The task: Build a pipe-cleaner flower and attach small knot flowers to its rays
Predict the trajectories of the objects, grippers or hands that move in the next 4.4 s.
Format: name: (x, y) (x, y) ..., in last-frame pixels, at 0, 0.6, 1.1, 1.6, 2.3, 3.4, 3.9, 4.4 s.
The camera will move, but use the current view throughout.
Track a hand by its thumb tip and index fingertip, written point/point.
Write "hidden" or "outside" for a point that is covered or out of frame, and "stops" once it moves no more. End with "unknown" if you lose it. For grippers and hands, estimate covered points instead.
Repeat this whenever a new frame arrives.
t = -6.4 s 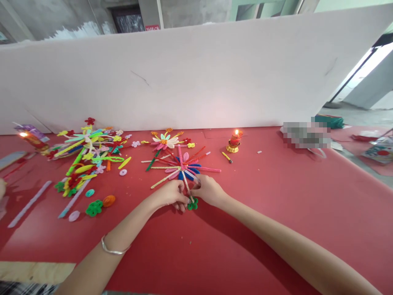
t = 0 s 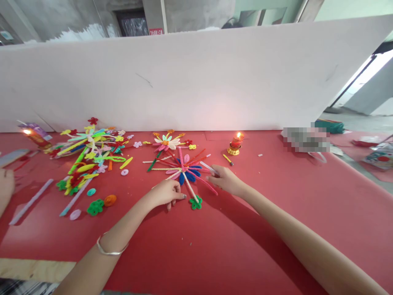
translucent glue stick: (207, 166) (201, 182) (200, 174) (200, 175) (196, 180) (199, 176) (199, 175) (202, 172)
green knot flower: (196, 202) (195, 205) (193, 208) (183, 209) (173, 207) (178, 203) stops
green knot flower: (95, 206) (95, 206) (95, 206) (95, 206) (95, 206) (97, 205) (98, 204) (151, 170)
green knot flower: hidden hidden hidden hidden hidden hidden (97, 206) (151, 175)
left hand: (187, 196)/(178, 196) (178, 177)/(184, 170) (175, 183)/(188, 179) (173, 186)/(189, 182) (172, 186)/(186, 183) (118, 186)/(121, 175) (102, 209)/(94, 206) (150, 178)/(146, 171)
right hand: (209, 178)/(216, 178) (208, 193)/(199, 190) (204, 192)/(205, 185) (205, 192)/(206, 186) (199, 196)/(203, 192) (199, 191)/(205, 188) (198, 191)/(205, 187) (206, 177)/(211, 182)

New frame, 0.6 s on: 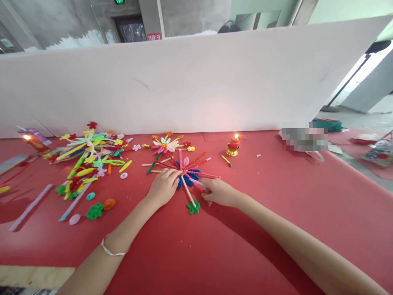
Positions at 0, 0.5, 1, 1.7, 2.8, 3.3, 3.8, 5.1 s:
translucent glue stick: (200, 184) (199, 176) (199, 177) (195, 183) (198, 178) (198, 178) (201, 174) hidden
green knot flower: (194, 207) (192, 211) (182, 212) (172, 209) (177, 206) stops
green knot flower: (95, 211) (95, 211) (95, 211) (95, 211) (96, 210) (96, 209) (149, 174) (160, 164)
green knot flower: hidden hidden hidden hidden hidden (96, 211) (149, 179) (167, 177)
left hand: (177, 179)/(183, 173) (174, 186)/(186, 181) (172, 189)/(188, 184) (171, 189)/(185, 186) (117, 190)/(120, 179) (101, 214)/(93, 210) (149, 181)/(144, 174) (160, 168)/(162, 169)
right hand: (207, 195)/(198, 192) (203, 194)/(204, 187) (204, 194)/(205, 188) (198, 199)/(202, 194) (198, 193)/(204, 190) (197, 193)/(204, 189) (204, 179)/(210, 184) unknown

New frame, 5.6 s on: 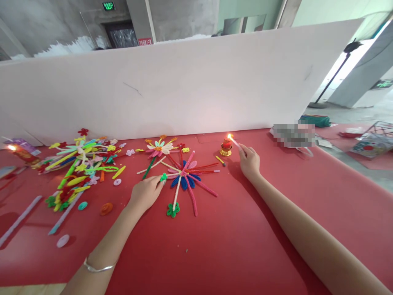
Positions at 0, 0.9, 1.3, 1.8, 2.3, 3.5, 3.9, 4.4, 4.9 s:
green knot flower: (163, 177) (170, 180) (171, 182) (173, 178) (173, 179) (173, 180) (174, 182) stops
left hand: (163, 182)/(162, 180) (169, 184)/(169, 183) (169, 184)/(173, 178) (174, 183)/(176, 180) (174, 185)/(175, 183) stops

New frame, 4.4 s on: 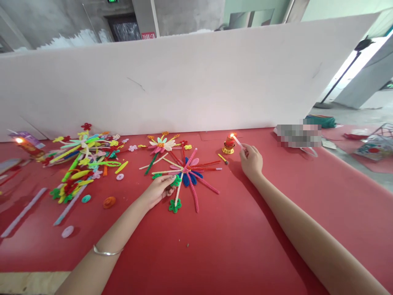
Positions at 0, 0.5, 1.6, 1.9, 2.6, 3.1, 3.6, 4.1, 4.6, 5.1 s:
translucent glue stick: (238, 142) (237, 142) (199, 172) (196, 179) (191, 187) stops
green knot flower: (176, 181) (176, 180) (183, 186) (184, 186) (185, 188) stops
left hand: (176, 179)/(177, 180) (176, 179)/(175, 180) (183, 186)/(181, 187) (184, 186)/(182, 188) (186, 188)/(185, 190) (185, 188)/(185, 190) (186, 188)/(185, 190) (186, 188)/(184, 191) stops
right hand: (242, 151)/(239, 146) (243, 151)/(240, 147) (204, 172)/(200, 176) (197, 178)/(198, 185) (193, 186)/(193, 194) (192, 186)/(194, 194) (193, 185)/(197, 193) stops

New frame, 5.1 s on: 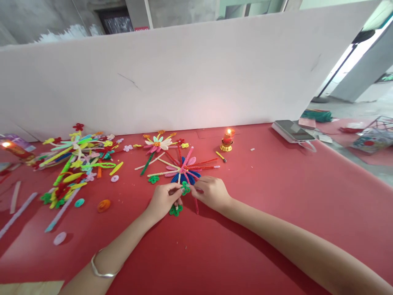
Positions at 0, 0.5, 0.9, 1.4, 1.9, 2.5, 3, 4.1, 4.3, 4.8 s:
translucent glue stick: (191, 187) (201, 166) (192, 178) (194, 175) (193, 172) (193, 174) (192, 175) (190, 175) (191, 175) (205, 161)
green knot flower: (185, 188) (186, 188) (182, 191) (186, 200) (193, 208) stops
left hand: (186, 190)/(185, 193) (185, 188)/(185, 192) (183, 191)/(182, 194) (185, 199)/(182, 198) (191, 206)/(189, 203) (191, 206)/(190, 204) (192, 205)/(191, 201) (191, 204)/(192, 204) stops
right hand: (191, 186)/(198, 193) (204, 169)/(207, 179) (193, 195)/(199, 190) (199, 195)/(199, 189) (189, 192)/(195, 185) (189, 192)/(195, 187) (192, 193)/(194, 189) (190, 195)/(193, 189) (192, 193)/(193, 189) (201, 173)/(206, 172)

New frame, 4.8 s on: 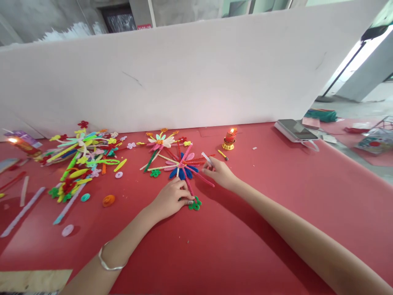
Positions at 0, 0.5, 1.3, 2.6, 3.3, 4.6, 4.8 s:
translucent glue stick: (207, 159) (198, 172) (194, 175) (197, 173) (195, 178) (192, 181) (196, 172)
green knot flower: (195, 203) (191, 204) (189, 207) (175, 200) (179, 202) stops
red knot flower: hidden hidden hidden hidden hidden (85, 172) (94, 158)
left hand: (193, 201)/(193, 201) (188, 200)/(190, 201) (186, 200)/(189, 202) (173, 192)/(179, 198) (166, 183)/(173, 186) (88, 169)/(85, 175) (103, 162)/(102, 165)
right hand: (203, 170)/(208, 170) (204, 180)/(203, 180) (202, 184)/(200, 181) (203, 184)/(201, 180) (201, 189)/(197, 185) (198, 189)/(198, 189) (202, 177)/(202, 180)

